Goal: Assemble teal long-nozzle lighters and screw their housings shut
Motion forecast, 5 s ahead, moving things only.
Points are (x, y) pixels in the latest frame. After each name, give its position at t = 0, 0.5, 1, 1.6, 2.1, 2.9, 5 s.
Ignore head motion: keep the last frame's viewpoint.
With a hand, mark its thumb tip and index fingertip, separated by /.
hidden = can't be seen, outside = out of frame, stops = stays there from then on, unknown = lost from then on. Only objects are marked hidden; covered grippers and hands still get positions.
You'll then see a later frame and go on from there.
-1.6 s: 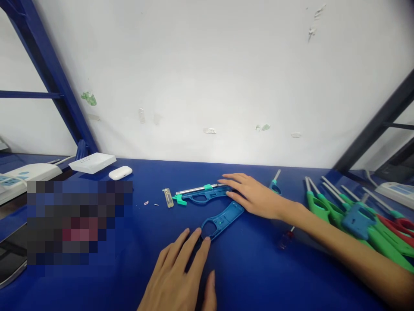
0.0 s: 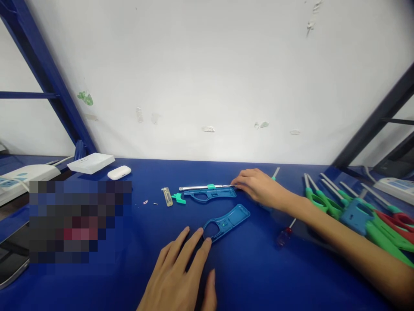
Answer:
metal nozzle with green collar and wires: (210, 187) (212, 187) (212, 187) (225, 187) (231, 175) (229, 177) (213, 188)
right hand: (234, 193)/(232, 186) (239, 186)/(237, 180) (235, 192)/(233, 185) (234, 192)/(231, 184) (243, 170)/(240, 172) (239, 170)/(240, 173) (221, 196)/(220, 188)

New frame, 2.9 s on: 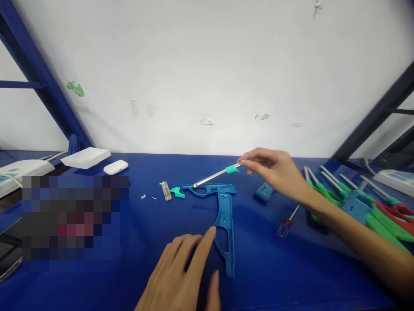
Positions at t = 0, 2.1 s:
metal nozzle with green collar and wires: (228, 170) (212, 182)
right hand: (240, 162)/(240, 165) (220, 189)/(220, 182)

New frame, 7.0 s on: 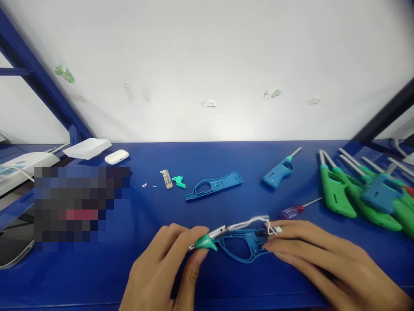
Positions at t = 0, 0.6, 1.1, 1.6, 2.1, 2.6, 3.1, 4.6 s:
teal housing half: (249, 244) (249, 244) (251, 244) (251, 244) (252, 246) (253, 250) (253, 250) (260, 257)
metal nozzle with green collar and wires: hidden (202, 241) (197, 241) (192, 240) (193, 241) (195, 244) (195, 244) (199, 246)
right hand: (291, 259)/(265, 248) (289, 261)/(267, 248) (289, 258)/(266, 246) (289, 260)/(264, 248) (294, 265)/(265, 254) (300, 265)/(267, 254) (299, 265)/(267, 255) (289, 251)/(276, 247)

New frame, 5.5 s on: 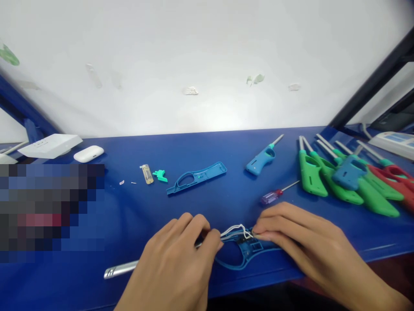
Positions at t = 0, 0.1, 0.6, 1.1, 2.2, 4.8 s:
left hand: (193, 254)/(215, 248) (194, 251)/(216, 247) (194, 245)/(218, 248) (202, 243)/(219, 250) (203, 247)/(225, 247) (225, 262)/(229, 246)

